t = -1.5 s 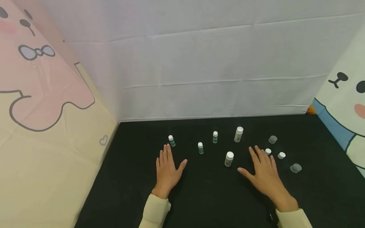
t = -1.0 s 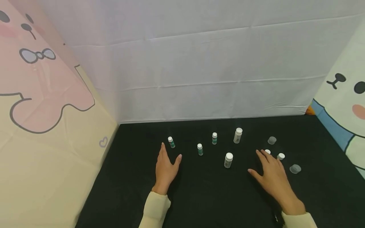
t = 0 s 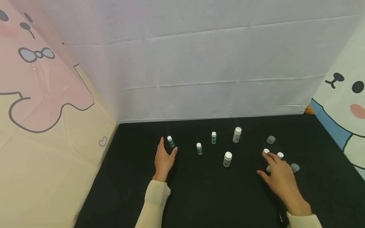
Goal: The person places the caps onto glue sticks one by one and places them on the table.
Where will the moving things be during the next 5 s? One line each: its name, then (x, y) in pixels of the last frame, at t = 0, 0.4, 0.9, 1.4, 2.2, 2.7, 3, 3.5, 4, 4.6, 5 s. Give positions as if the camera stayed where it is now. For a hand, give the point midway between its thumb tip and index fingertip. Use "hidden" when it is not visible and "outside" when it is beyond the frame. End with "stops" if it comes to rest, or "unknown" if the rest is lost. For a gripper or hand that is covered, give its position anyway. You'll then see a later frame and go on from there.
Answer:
green and white glue stick: (171, 142) (171, 142) (171, 142) (170, 141) (171, 143) (175, 146) (179, 149) (184, 153) (188, 157) (193, 161) (196, 162)
small white glue stick cap: (269, 168) (269, 168) (269, 168) (269, 168) (268, 169) (266, 168) (265, 168) (260, 167) (253, 167) (241, 168) (232, 170)
left hand: (168, 143) (168, 141) (170, 140) (171, 141) (173, 142) (177, 144) (181, 147) (185, 152) (190, 156) (194, 160) (196, 161)
right hand: (260, 163) (263, 165) (263, 167) (264, 169) (265, 169) (264, 168) (262, 168) (258, 168) (251, 167) (239, 168) (230, 171)

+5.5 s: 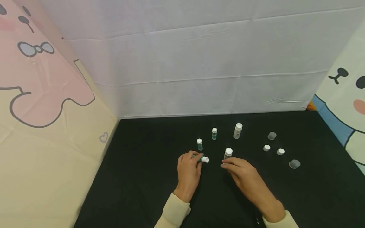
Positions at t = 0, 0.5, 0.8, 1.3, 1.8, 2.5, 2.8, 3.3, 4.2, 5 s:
green and white glue stick: (202, 159) (206, 161) (208, 163) (210, 164) (213, 166) (215, 168) (215, 169) (215, 171) (203, 166) (195, 163)
small white glue stick cap: (223, 165) (219, 165) (218, 165) (217, 166) (217, 166) (218, 169) (218, 169) (218, 171) (208, 167) (200, 163)
left hand: (203, 158) (207, 160) (209, 162) (212, 163) (215, 165) (215, 168) (215, 168) (212, 168) (204, 166) (196, 164)
right hand: (224, 168) (219, 167) (216, 167) (217, 168) (217, 169) (217, 170) (217, 169) (216, 172) (222, 172) (234, 169)

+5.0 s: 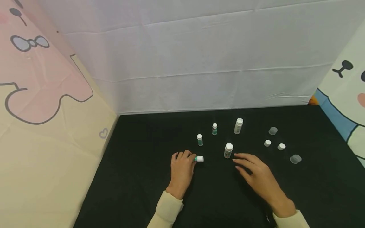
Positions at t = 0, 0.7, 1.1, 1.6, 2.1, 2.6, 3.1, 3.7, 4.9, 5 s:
green and white glue stick: (196, 159) (186, 158) (181, 156) (177, 155) (174, 156) (170, 157) (167, 158) (165, 157) (161, 158) (161, 158)
small white glue stick cap: (200, 159) (191, 158) (186, 156) (182, 155) (179, 156) (174, 157) (172, 158) (169, 158) hidden hidden
left hand: (196, 159) (186, 158) (182, 157) (178, 157) (174, 157) (170, 158) (167, 159) (165, 159) (175, 153) (178, 152)
right hand: (234, 165) (244, 160) (249, 158) (255, 157) (260, 153) (269, 151) (278, 149) (279, 149) (279, 145) (279, 145)

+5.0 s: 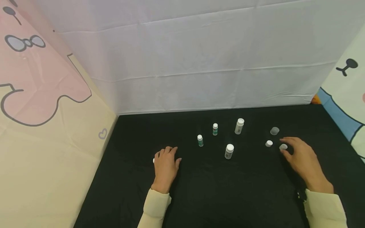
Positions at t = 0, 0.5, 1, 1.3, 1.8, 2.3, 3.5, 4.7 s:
green and white glue stick: (200, 141) (200, 141) (200, 141) (200, 141) (200, 140) (199, 141) (200, 147) (206, 155)
small white glue stick cap: (283, 147) (283, 147) (283, 147) (283, 147) (283, 147) (283, 149) (275, 151) (258, 155)
left hand: (178, 153) (189, 145) (195, 140) (197, 139) (200, 140) (200, 141) (202, 147) (206, 154)
right hand: (281, 146) (283, 145) (283, 147) (282, 148) (281, 148) (280, 149) (273, 151) (256, 154)

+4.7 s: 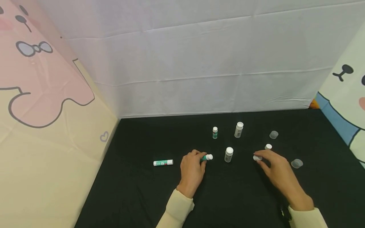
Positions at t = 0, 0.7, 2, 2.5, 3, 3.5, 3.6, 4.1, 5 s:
green and white glue stick: (206, 158) (209, 161) (214, 164) (214, 164) (215, 166) (217, 167) (217, 167) (219, 168) (219, 171)
small white glue stick cap: (257, 158) (244, 161) (226, 165) (224, 166) (223, 167) (223, 168) (223, 168) (224, 169) (223, 171)
left hand: (206, 157) (209, 160) (212, 162) (214, 163) (214, 164) (217, 166) (217, 167) (218, 168) (218, 172)
right hand: (255, 157) (243, 162) (226, 168) (221, 168) (223, 169) (222, 170) stops

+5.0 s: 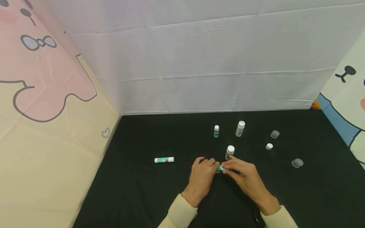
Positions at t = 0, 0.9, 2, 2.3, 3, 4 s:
green and white glue stick: (220, 168) (212, 164) (193, 155) (190, 154) (185, 152) (183, 150)
small white glue stick cap: (225, 169) (218, 166) (198, 156) (195, 156) (191, 153) (188, 152)
left hand: (219, 170) (212, 163) (192, 154) (189, 153) (184, 150) (181, 148)
right hand: (222, 169) (223, 169) (242, 166) (245, 164) (256, 161) (279, 160)

